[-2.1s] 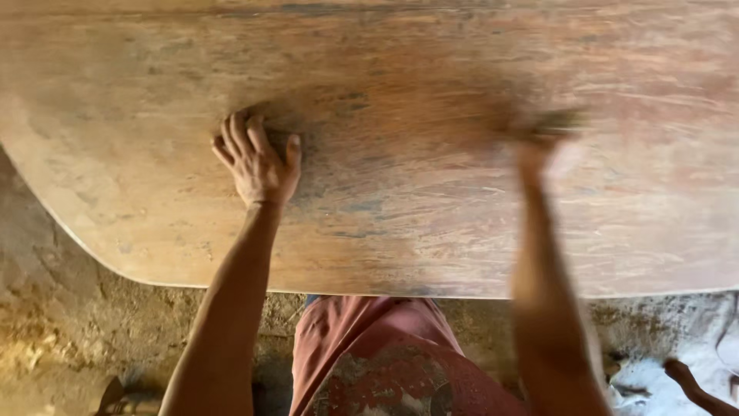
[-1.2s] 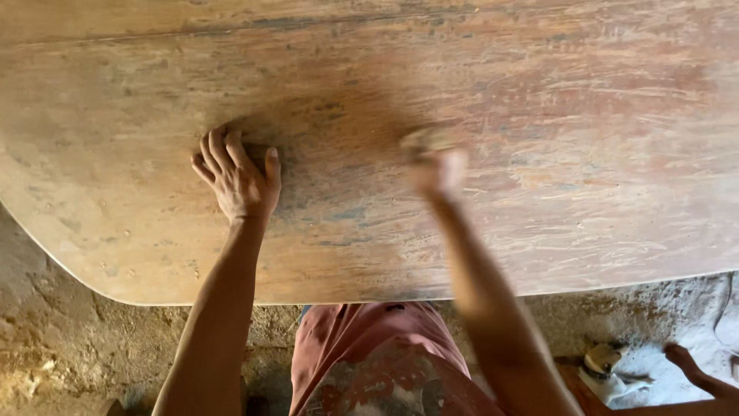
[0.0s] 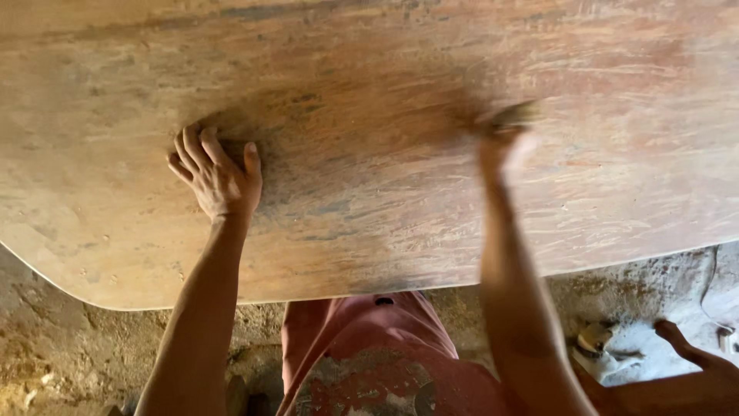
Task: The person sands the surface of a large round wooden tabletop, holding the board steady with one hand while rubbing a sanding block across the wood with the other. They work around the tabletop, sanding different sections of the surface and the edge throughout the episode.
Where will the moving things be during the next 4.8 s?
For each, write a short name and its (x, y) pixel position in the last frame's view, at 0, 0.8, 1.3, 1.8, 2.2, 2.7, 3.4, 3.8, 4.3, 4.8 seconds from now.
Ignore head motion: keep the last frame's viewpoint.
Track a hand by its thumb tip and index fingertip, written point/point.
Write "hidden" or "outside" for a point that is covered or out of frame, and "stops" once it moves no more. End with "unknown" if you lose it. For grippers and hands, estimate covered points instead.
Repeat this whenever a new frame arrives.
wooden-handled scraper (sanding tool): (508, 117) (542, 123) (478, 170) (286, 209) (461, 187) (494, 156) (285, 154) (342, 156) (300, 147) (257, 150)
left hand: (253, 144)/(211, 127) (252, 141)/(213, 123) (264, 138)/(218, 112) (35, 206)/outside (116, 136)/(65, 96) (146, 93)/(92, 46) (139, 91)/(83, 43) stops
right hand: (517, 106)/(513, 106) (515, 115)/(513, 113) (469, 162)/(470, 160) (299, 200)/(307, 195) (448, 181)/(460, 180) (482, 139)/(482, 148) (299, 138)/(310, 137) (337, 131)/(343, 132) (302, 133)/(307, 130) (273, 140)/(278, 134)

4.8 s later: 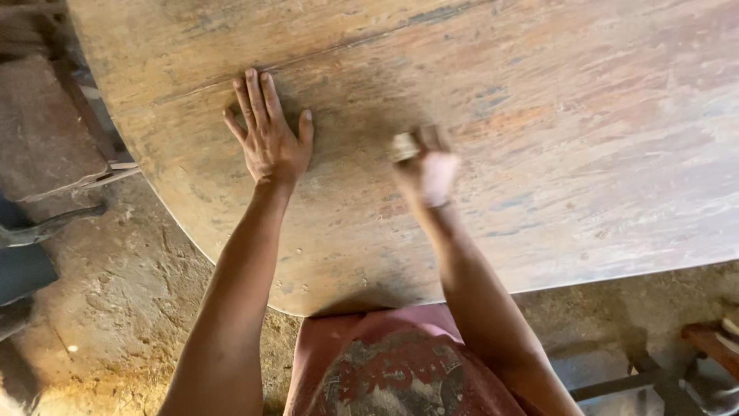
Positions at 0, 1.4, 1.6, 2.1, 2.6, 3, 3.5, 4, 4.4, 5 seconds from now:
wooden-handled scraper (sanding tool): (408, 147) (440, 133) (543, 104) (574, 91) (632, 82) (419, 140) outside (402, 299) (483, 252) (470, 204)
right hand: (427, 134)/(426, 128) (442, 123)/(435, 117) (541, 100)/(533, 93) (566, 89)/(557, 79) (600, 85)/(593, 72) (395, 123)/(388, 122) (143, 408)/(175, 397) outside (457, 225)/(443, 222) (476, 199)/(491, 189)

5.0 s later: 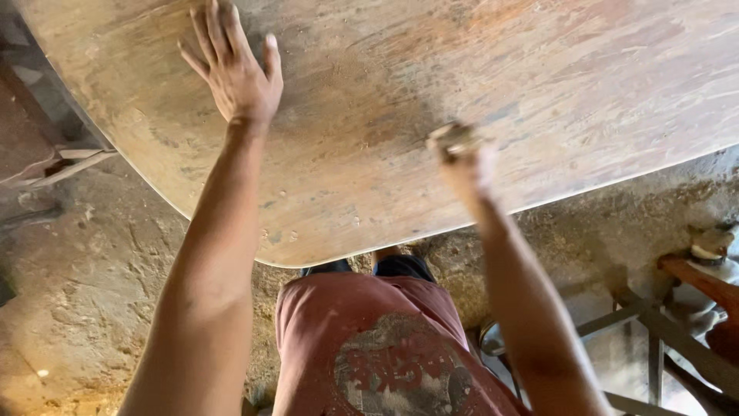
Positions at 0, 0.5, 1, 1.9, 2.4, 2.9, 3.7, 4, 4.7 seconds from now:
wooden-handled scraper (sanding tool): (450, 140) (530, 115) (581, 100) (614, 110) (628, 104) (561, 109) (591, 134) (463, 171) (627, 172)
left hand: (271, 32)/outside (313, 107)/(279, 70) (309, 109)/(275, 73) (305, 109)/(270, 71) (304, 107)/(270, 71) (306, 108)/(272, 69) (305, 110)/(270, 71) stops
right hand: (455, 133)/(469, 120) (513, 107)/(508, 112) (531, 96)/(547, 81) (550, 102)/(542, 120) (560, 105)/(558, 103) (527, 101)/(522, 104) (548, 135)/(549, 132) (478, 157)/(473, 150) (582, 162)/(564, 187)

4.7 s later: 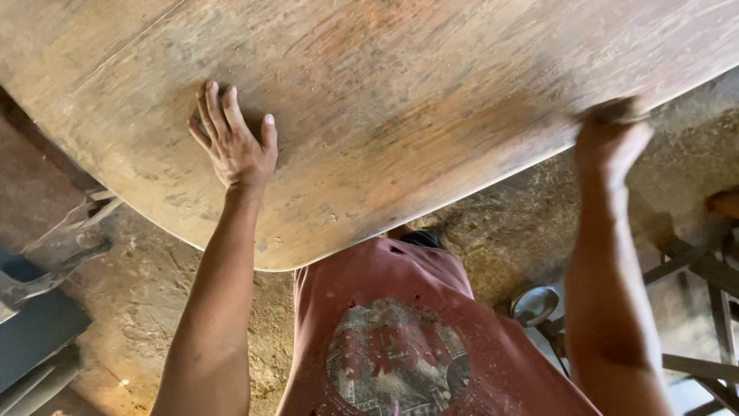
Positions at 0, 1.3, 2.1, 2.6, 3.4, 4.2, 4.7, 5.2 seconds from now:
wooden-handled scraper (sanding tool): (612, 113) (297, 230) (340, 249) (291, 245) (281, 245) (283, 237) (298, 239) (248, 238)
left hand: (269, 116)/(229, 87) (173, 258)/(168, 250) (119, 117)/(106, 126) (124, 121)/(109, 128) (118, 122)/(102, 129) (112, 120)/(98, 129) stops
right hand: (562, 111)/(547, 142) (310, 208)/(319, 204) (325, 229)/(319, 242) (292, 223)/(293, 224) (300, 211)/(308, 213) (298, 212)/(300, 215) (314, 204)/(318, 214) (321, 180)/(324, 187)

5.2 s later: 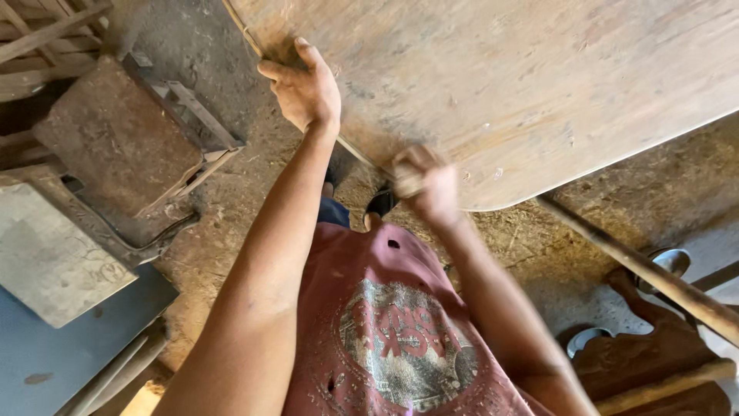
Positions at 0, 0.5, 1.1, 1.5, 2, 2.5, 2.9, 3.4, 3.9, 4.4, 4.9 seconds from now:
wooden-handled scraper (sanding tool): (409, 183) (462, 157) (652, 50) (579, 62) (609, 54) (540, 118) (631, 62) (632, 57) (542, 83) (588, 57) (650, 9)
right hand: (514, 108)/(505, 120) (468, 134)/(460, 144) (634, 42)/(611, 52) (573, 48)/(556, 55) (589, 48)/(572, 51) (534, 95)/(514, 95) (591, 60)/(610, 53) (595, 49)/(595, 54) (573, 48)/(553, 58) (597, 39)/(582, 39) (615, 9)/(608, 2)

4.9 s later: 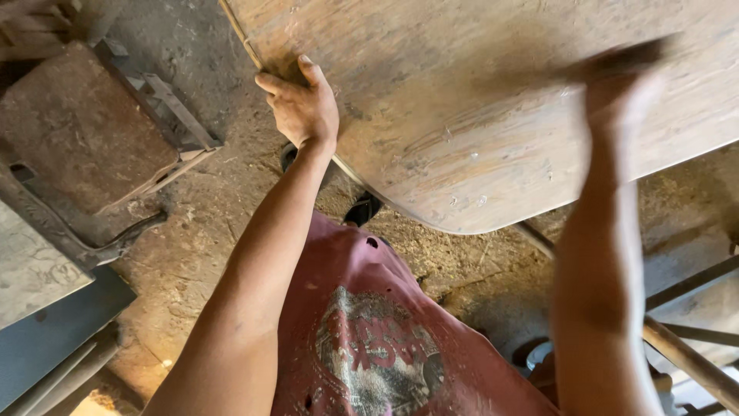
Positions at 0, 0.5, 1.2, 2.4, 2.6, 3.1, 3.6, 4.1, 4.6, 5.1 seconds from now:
wooden-handled scraper (sanding tool): (618, 61) (483, 125) (514, 185) (359, 152) (474, 124) (397, 158) (457, 114) (397, 141) (435, 120) (502, 66)
left hand: (304, 59)/(261, 74) (297, 56)/(256, 72) (296, 99)/(277, 82) outside outside outside outside outside stops
right hand: (588, 57)/(583, 49) (481, 126)/(479, 117) (480, 167)/(480, 170) (372, 127)/(370, 135) (424, 110)/(418, 118) (396, 129)/(394, 136) (422, 110)/(424, 114) (391, 123)/(386, 128) (426, 109)/(417, 114) (456, 73)/(442, 78)

